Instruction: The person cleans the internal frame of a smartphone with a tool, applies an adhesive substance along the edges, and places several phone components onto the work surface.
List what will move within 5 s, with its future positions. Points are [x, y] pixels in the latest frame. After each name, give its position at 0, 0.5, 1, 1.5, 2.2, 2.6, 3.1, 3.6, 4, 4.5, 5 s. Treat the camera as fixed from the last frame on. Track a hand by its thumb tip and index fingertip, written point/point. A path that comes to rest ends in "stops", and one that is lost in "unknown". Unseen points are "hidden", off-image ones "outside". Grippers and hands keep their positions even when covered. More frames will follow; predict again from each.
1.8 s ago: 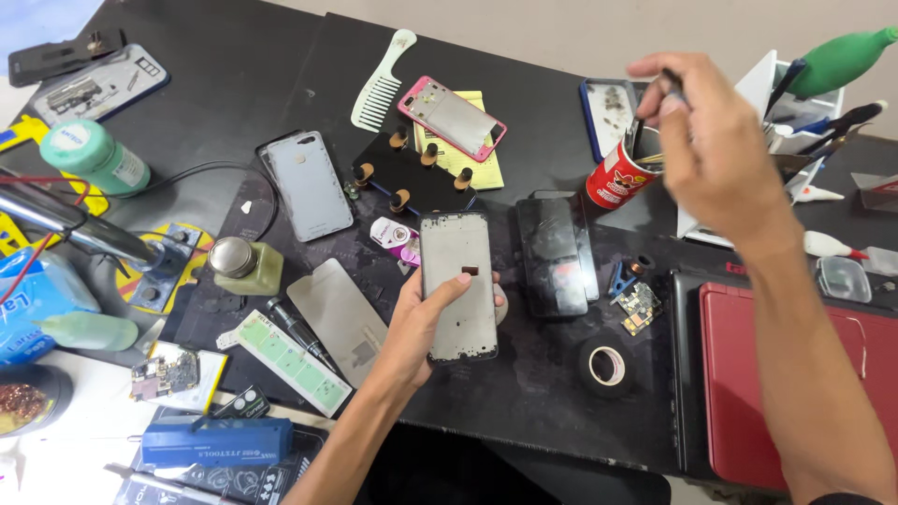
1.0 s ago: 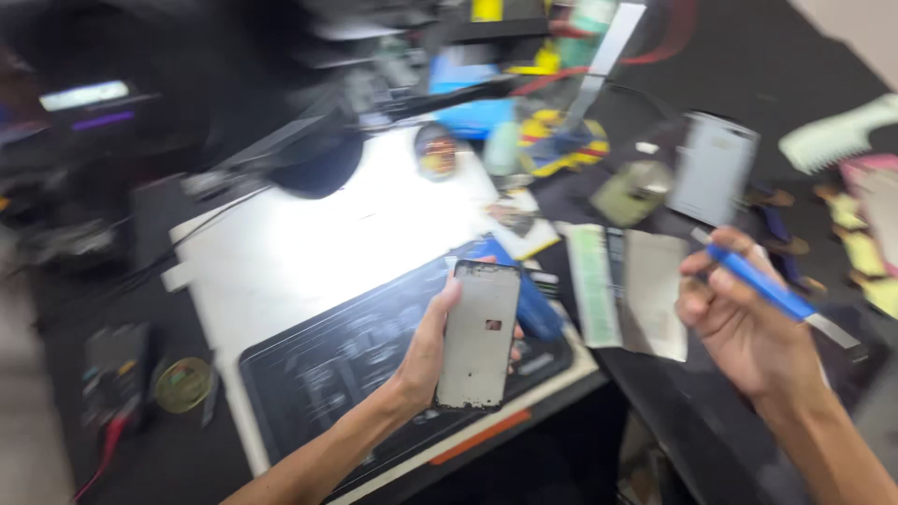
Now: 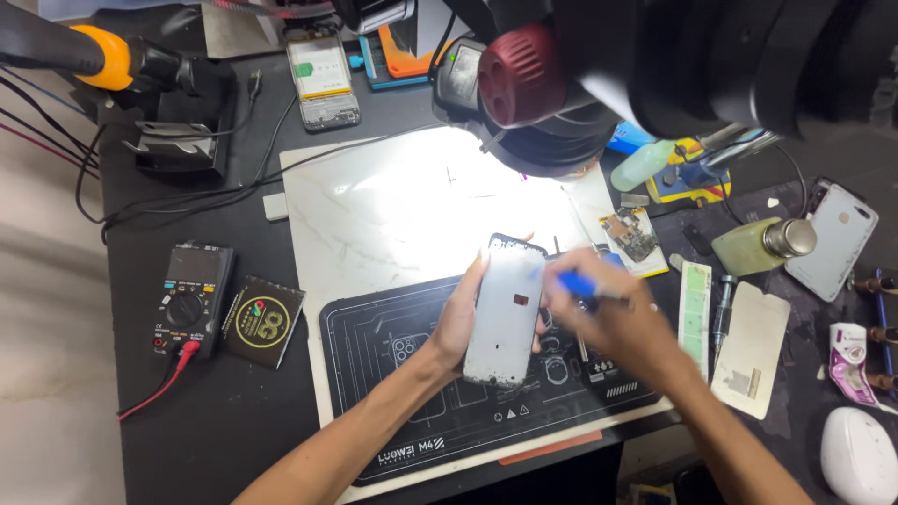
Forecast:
grey smartphone frame: [505, 310] [505, 301] [504, 293] [501, 290] [474, 271] [470, 244] [465, 222] [466, 223] [476, 223] [464, 220] [464, 222]
blue-handled scraper tool: [582, 288] [567, 257] [533, 374] [597, 310] [562, 310] [568, 284] [561, 283] [559, 284] [569, 281] [574, 283] [549, 299]
left hand: [481, 252]/[534, 258] [488, 250]/[546, 280] [474, 242]/[536, 265] [472, 244]/[529, 268] [427, 234]/[492, 255] [425, 212]/[470, 199] [417, 197]/[454, 177] [418, 197]/[464, 176] [425, 194]/[472, 176] [412, 194]/[461, 174] [410, 205]/[440, 179]
right hand: [538, 299]/[537, 284] [530, 291]/[524, 277] [509, 358]/[505, 346] [560, 318]/[559, 301] [529, 319]/[529, 306] [542, 286]/[541, 266] [526, 286]/[525, 278] [528, 286]/[524, 273] [539, 279]/[535, 267] [540, 289]/[537, 279] [523, 294]/[519, 293]

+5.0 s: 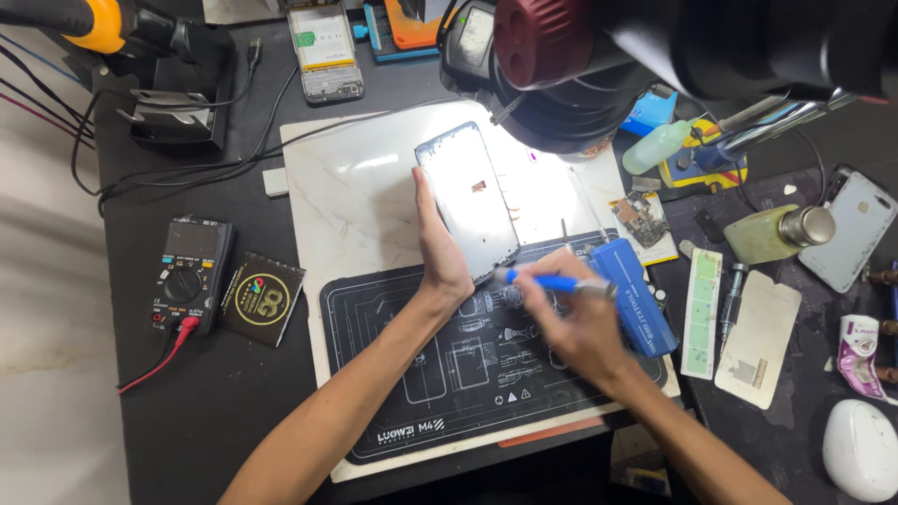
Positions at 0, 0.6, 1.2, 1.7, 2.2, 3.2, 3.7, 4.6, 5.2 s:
grey smartphone frame: [469, 201] [470, 199] [467, 194] [468, 202] [452, 200] stops
blue-handled scraper tool: [554, 282] [564, 269] [559, 264] [554, 269] [569, 234] [500, 185] [503, 194] [501, 182] [490, 113]
black stereo microscope: [624, 56] [624, 56] [624, 56] [624, 56] [624, 56] [624, 56] outside outside outside
left hand: [413, 180]/[445, 154] [417, 183]/[444, 158] [418, 184]/[438, 158] [418, 184]/[460, 164] [396, 177]/[432, 150] [390, 164]/[427, 139] [390, 165]/[428, 141] [391, 159]/[435, 136] [396, 159]/[476, 166]
right hand: [527, 276]/[524, 274] [529, 265]/[526, 262] [525, 269]/[523, 265] [523, 277]/[522, 271] [530, 234]/[519, 231] [478, 148]/[470, 85] [482, 159]/[461, 102] [485, 145]/[461, 70] [488, 76]/outside

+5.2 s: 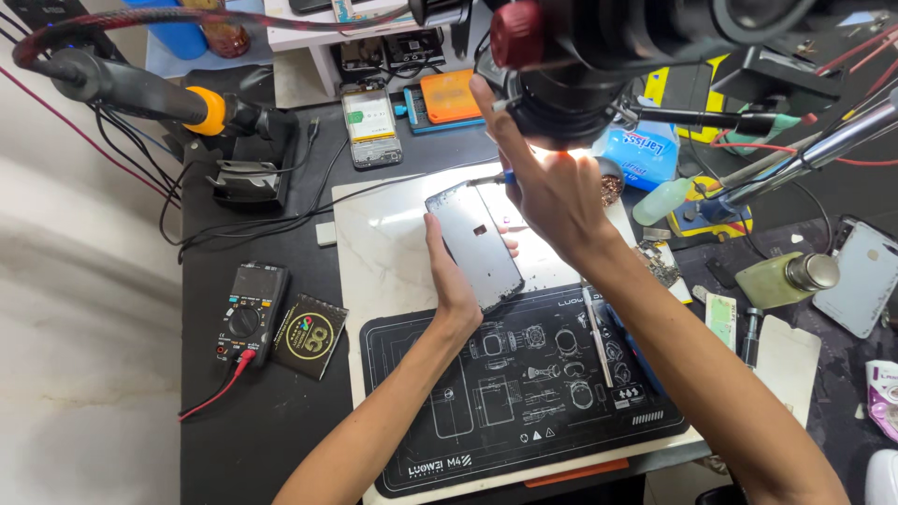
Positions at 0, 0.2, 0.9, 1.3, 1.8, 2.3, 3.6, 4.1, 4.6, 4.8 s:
grey smartphone frame: [474, 245] [474, 248] [488, 247] [518, 259] [533, 247] [533, 245] [543, 280] [544, 279] [541, 281] [534, 284]
blue-handled scraper tool: [504, 177] [499, 172] [552, 261] [581, 259] [598, 261] [601, 263] [609, 301] [609, 299] [607, 297] [602, 299]
black stereo microscope: [603, 42] [599, 35] outside outside outside outside outside outside outside outside
red and black braided cable: [224, 15] [224, 15] [224, 15] [224, 15] outside [264, 4] [267, 52] stops
left hand: [426, 216]/[495, 221] [424, 218]/[495, 225] [433, 221]/[485, 214] [441, 180]/[455, 167] outside outside [483, 54]/[455, 21] [481, 39]/outside outside outside
right hand: [502, 147]/[485, 91] [493, 141]/[482, 82] [527, 257]/[541, 232] [542, 264]/[548, 283] [560, 264]/[565, 279] [560, 262]/[563, 279] [573, 300]/[573, 306] [571, 297]/[574, 312] [568, 299]/[567, 312] [563, 302]/[561, 316]

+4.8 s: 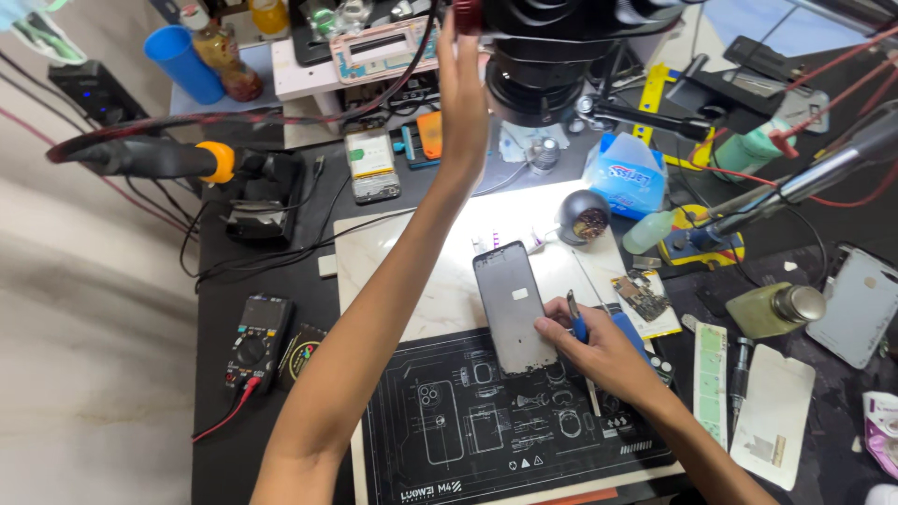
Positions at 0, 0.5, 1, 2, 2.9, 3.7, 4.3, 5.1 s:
grey smartphone frame: [514, 307] [491, 308] [477, 306] [476, 339] [481, 334] [476, 336] [476, 330] [474, 341]
blue-handled scraper tool: [578, 323] [559, 320] [584, 302] [514, 277] [548, 284] [537, 287] [547, 316] [509, 290]
black stereo microscope: [550, 39] [517, 92] stops
left hand: [467, 35]/[458, 0] [458, 255]/[451, 234] [464, 290]/[487, 274] [448, 288]/[499, 304] [456, 295]/[487, 267] [445, 296]/[482, 271] [446, 293]/[477, 265] [450, 290]/[506, 329]
right hand: [541, 325]/[540, 339] [521, 323]/[521, 341] [564, 285]/[539, 307] [489, 287]/[486, 274] [519, 293]/[520, 286] [503, 301]/[503, 292] [514, 319]/[508, 312] [486, 296]/[479, 281]

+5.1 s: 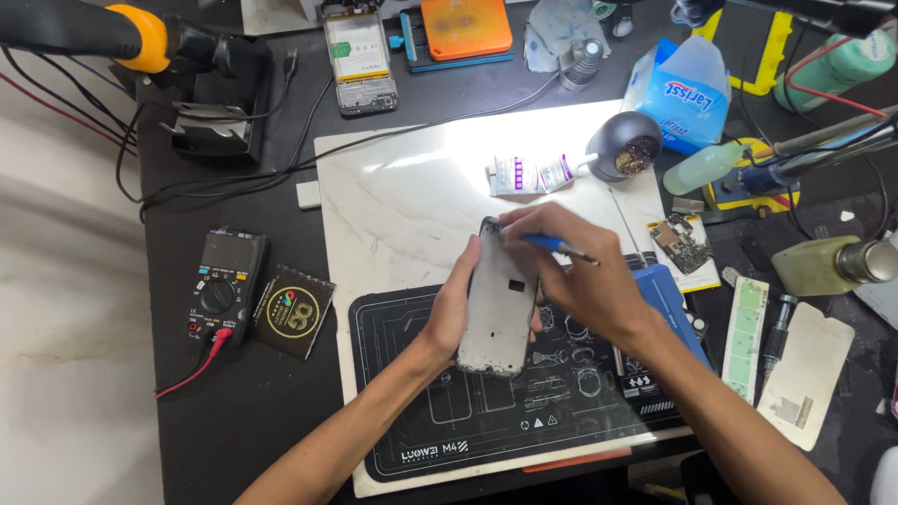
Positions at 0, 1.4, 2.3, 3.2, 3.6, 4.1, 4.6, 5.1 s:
grey smartphone frame: [498, 299] [488, 281] [501, 287] [485, 282] [478, 282] [462, 261] stops
blue-handled scraper tool: [549, 244] [556, 293] [548, 351] [570, 267] [570, 302] [565, 335] [540, 367] [566, 333]
left hand: [472, 238]/[534, 286] [445, 231]/[496, 196] [462, 251]/[511, 213] [451, 246]/[490, 203] [430, 246]/[471, 197] [413, 233]/[437, 177] stops
right hand: [518, 250]/[512, 233] [531, 295]/[524, 287] [512, 341]/[506, 338] [535, 269]/[536, 259] [536, 302]/[534, 290] [521, 338]/[522, 329] [506, 356]/[509, 345] [529, 327]/[528, 321]

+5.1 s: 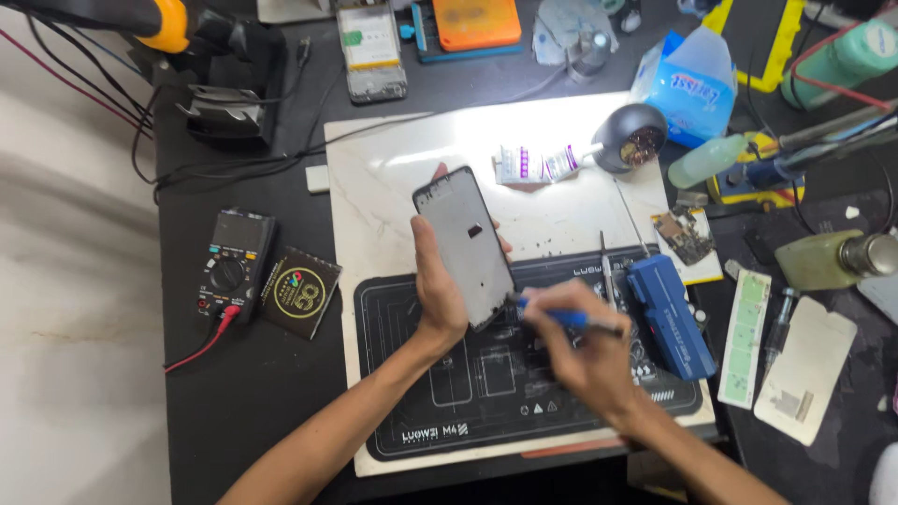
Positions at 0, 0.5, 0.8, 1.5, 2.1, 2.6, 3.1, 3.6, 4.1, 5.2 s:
grey smartphone frame: [464, 247] [485, 264] [501, 277] [501, 277] [506, 281] [502, 279] [482, 264] [472, 266] [483, 260] [495, 268]
blue-handled scraper tool: [565, 317] [578, 284] [561, 276] [586, 249] [570, 226] [588, 245] [574, 341] [552, 352] [521, 333] [604, 284]
left hand: [415, 220]/[444, 165] [442, 223]/[492, 198] [464, 231]/[510, 202] [462, 234]/[516, 214] [480, 227]/[536, 254] [470, 229]/[515, 199] [439, 225]/[495, 204] [429, 224]/[469, 181] [437, 227]/[502, 222] [502, 239]/[499, 183]
right hand: [529, 312]/[528, 305] [543, 286]/[540, 272] [537, 260]/[533, 253] [542, 248]/[536, 244] [532, 232]/[533, 217] [553, 240]/[554, 231] [538, 333]/[539, 327] [512, 345]/[513, 339] [480, 337]/[481, 326] [576, 313]/[617, 261]

